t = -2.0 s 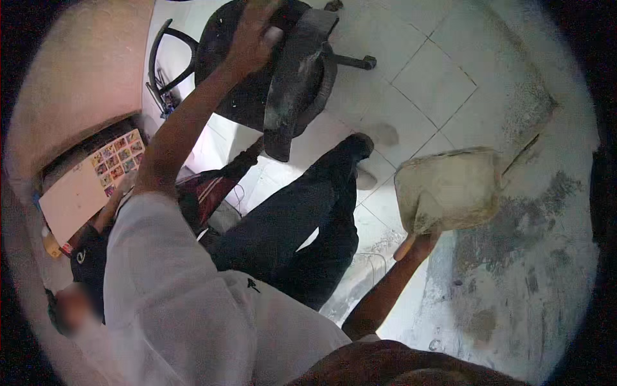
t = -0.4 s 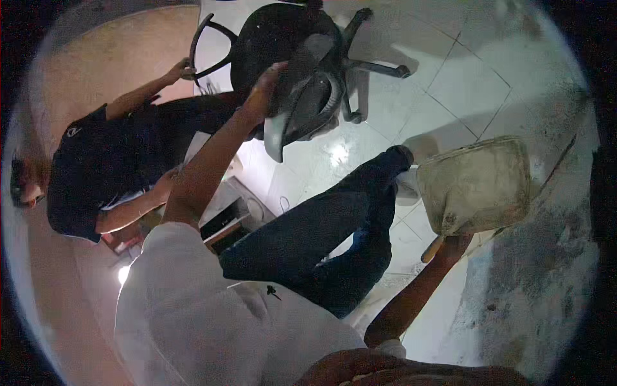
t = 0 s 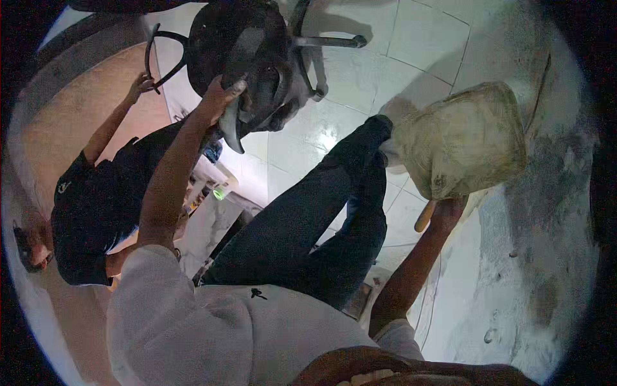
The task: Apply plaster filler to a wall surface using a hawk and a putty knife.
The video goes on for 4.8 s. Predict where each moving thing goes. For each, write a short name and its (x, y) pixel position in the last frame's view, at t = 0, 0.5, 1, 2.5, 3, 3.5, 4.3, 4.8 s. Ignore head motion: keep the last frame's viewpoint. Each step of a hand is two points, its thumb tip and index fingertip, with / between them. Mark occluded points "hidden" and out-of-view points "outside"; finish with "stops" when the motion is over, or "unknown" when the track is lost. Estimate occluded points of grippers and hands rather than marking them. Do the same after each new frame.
black office chair: (241, 60) (253, 57) (273, 41) (223, 34) (238, 27) (250, 29) (355, 143) (389, 232)
rectangular plastic tub of plaster: (465, 142) (449, 179) (438, 199) hidden hidden (457, 251) (435, 290) (433, 299)
putty knife with wooden handle: (433, 198) (419, 226) (399, 235) hidden hidden (421, 276) (403, 307) (399, 313)
left hand: (245, 84)/(244, 83) (248, 73)/(253, 82) (240, 19)/(253, 20) (289, 17)/(285, 15) (310, 48)/(298, 38) (319, 57)/(296, 43) (350, 156)/(332, 127) (423, 224)/(404, 199)
right hand: (455, 189)/(462, 174) (442, 222)/(447, 206) (419, 238)/(426, 225) unknown

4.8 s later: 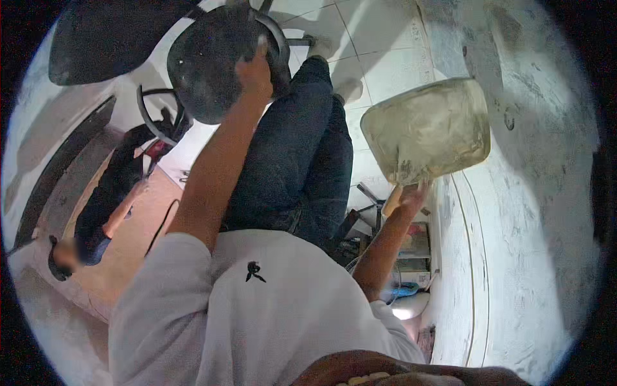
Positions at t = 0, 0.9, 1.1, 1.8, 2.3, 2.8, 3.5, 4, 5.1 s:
black office chair: (222, 63) (217, 84) (208, 90) (219, 153) stops
rectangular plastic tub of plaster: (427, 130) (421, 132) (424, 126) (395, 149) (378, 177) (392, 130) (373, 116) (366, 117) (376, 115)
putty knife with wooden handle: (403, 179) (389, 179) (386, 170) (355, 174) (346, 191) (372, 160) (355, 162) (341, 142) (345, 146)
left hand: (260, 39)/(252, 49) (216, 54)/(209, 30) (212, 79)/(200, 61) (218, 81)/(214, 59) (367, 158)/(376, 151) (366, 108)/(384, 108) (352, 106)/(370, 92) (354, 121)/(368, 96) (354, 98)/(371, 90)
right hand: (404, 182)/(420, 168) (414, 181)/(420, 164) (408, 174)/(418, 158) (376, 189)/(391, 172) (364, 207)/(373, 190) (364, 168)/(376, 169) (347, 174)/(360, 171) (336, 154)/(346, 151) (331, 152)/(344, 153)

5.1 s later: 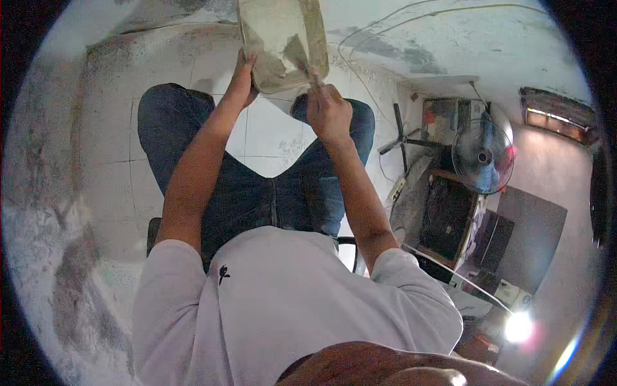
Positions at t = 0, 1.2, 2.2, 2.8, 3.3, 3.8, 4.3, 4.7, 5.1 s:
rectangular plastic tub of plaster: (282, 41) (302, 60) (288, 62) (281, 55) (279, 51) (283, 52) (275, 53) (283, 53) (281, 55)
putty knife with wooden handle: (306, 69) (334, 70) (311, 53) (316, 72) (293, 76) (295, 85) (310, 83) (298, 86) (281, 95)
left hand: (257, 52)/(256, 45) (266, 56)/(273, 51) (263, 60)/(268, 52) (252, 50)/(264, 49) (250, 51)/(260, 51) (246, 51)/(262, 51) (247, 57)/(257, 48) stops
right hand: (312, 94)/(313, 70) (343, 73)/(344, 64) (305, 63)/(304, 54) (326, 78)/(327, 69) (302, 89)/(301, 80) (305, 101)/(298, 87) (319, 98)/(321, 93) (307, 102)/(309, 93) (296, 106)/(296, 96)

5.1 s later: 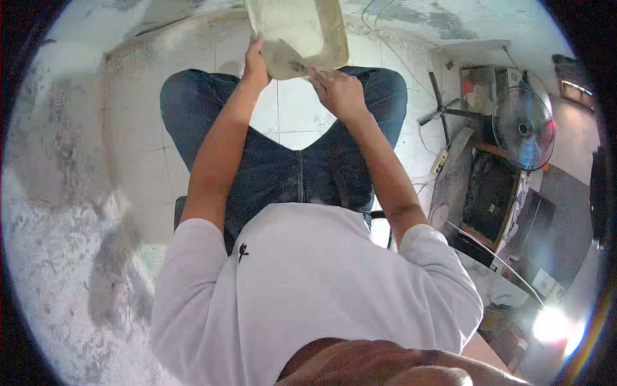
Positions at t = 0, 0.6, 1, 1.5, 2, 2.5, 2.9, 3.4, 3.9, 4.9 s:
rectangular plastic tub of plaster: (296, 29) (298, 30) (295, 26) (291, 24) (274, 24) (279, 24) stops
putty knife with wooden handle: (300, 68) (308, 67) (297, 64) (299, 61) (325, 53) (305, 62) (310, 62) (331, 58) (296, 73) (297, 70)
right hand: (317, 77)/(316, 67) (323, 78)/(325, 69) (314, 81)/(317, 79) (313, 78)/(315, 72) (333, 70)/(336, 68) (321, 80)/(325, 77) (321, 77)/(321, 69) (333, 74)/(339, 74) (318, 81)/(323, 78) (317, 80)/(320, 73)

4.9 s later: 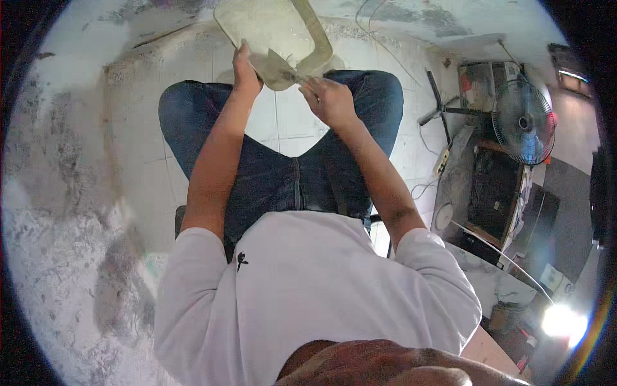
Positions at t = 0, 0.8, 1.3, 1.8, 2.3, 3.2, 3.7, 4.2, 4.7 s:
rectangular plastic tub of plaster: (273, 35) (270, 35) (266, 34) (267, 33) (259, 28) (250, 29) (267, 37) (274, 41) (266, 40)
putty knife with wooden handle: (290, 76) (292, 72) (314, 61) (281, 76) (281, 65) (277, 80) (314, 66) (330, 60) (318, 63)
left hand: (244, 41)/(258, 35) (244, 42)/(252, 35) (242, 43)/(247, 36) (239, 43)/(251, 39) (232, 43)/(248, 32) (226, 44)/(233, 36) (237, 41)/(248, 33) (247, 43)/(256, 36) (243, 42)/(248, 35)
right hand: (310, 86)/(313, 78) (308, 87)/(310, 83) (319, 81)/(322, 77) (302, 85)/(304, 80) (290, 94)/(295, 82) (288, 104)/(289, 86) (319, 84)/(321, 75) (338, 75)/(341, 73) (326, 76)/(328, 71)

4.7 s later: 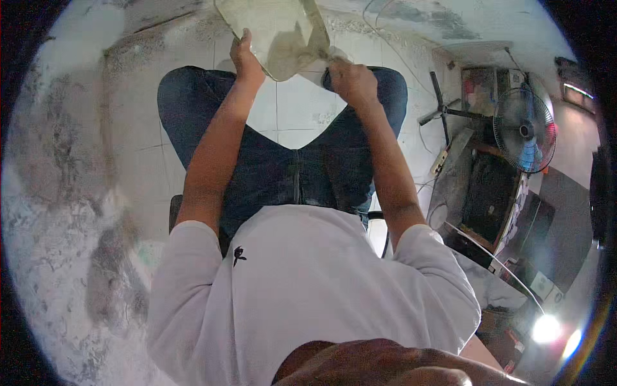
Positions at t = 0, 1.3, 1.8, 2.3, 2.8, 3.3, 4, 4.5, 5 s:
rectangular plastic tub of plaster: (272, 29) (297, 36) (289, 30) (281, 28) (279, 27) (276, 25) (280, 26) (291, 19) (277, 13)
putty knife with wooden handle: (324, 55) (302, 45) (301, 67) (306, 62) (309, 65) (307, 63) (298, 61) (324, 48) (322, 40)
left hand: (248, 30)/(254, 23) (259, 26)/(276, 26) (252, 25)/(272, 23) (247, 26)/(268, 24) (250, 28)/(264, 24) (247, 28)/(259, 23) (248, 28)/(261, 26) (267, 20)/(274, 22) (250, 16)/(258, 19)
right hand: (332, 69)/(334, 64) (313, 58)/(315, 50) (322, 76)/(325, 71) (323, 71)/(327, 66) (324, 75)/(327, 69) (323, 73)/(328, 69) (318, 76)/(322, 74) (331, 67)/(335, 56) (330, 50)/(337, 41)

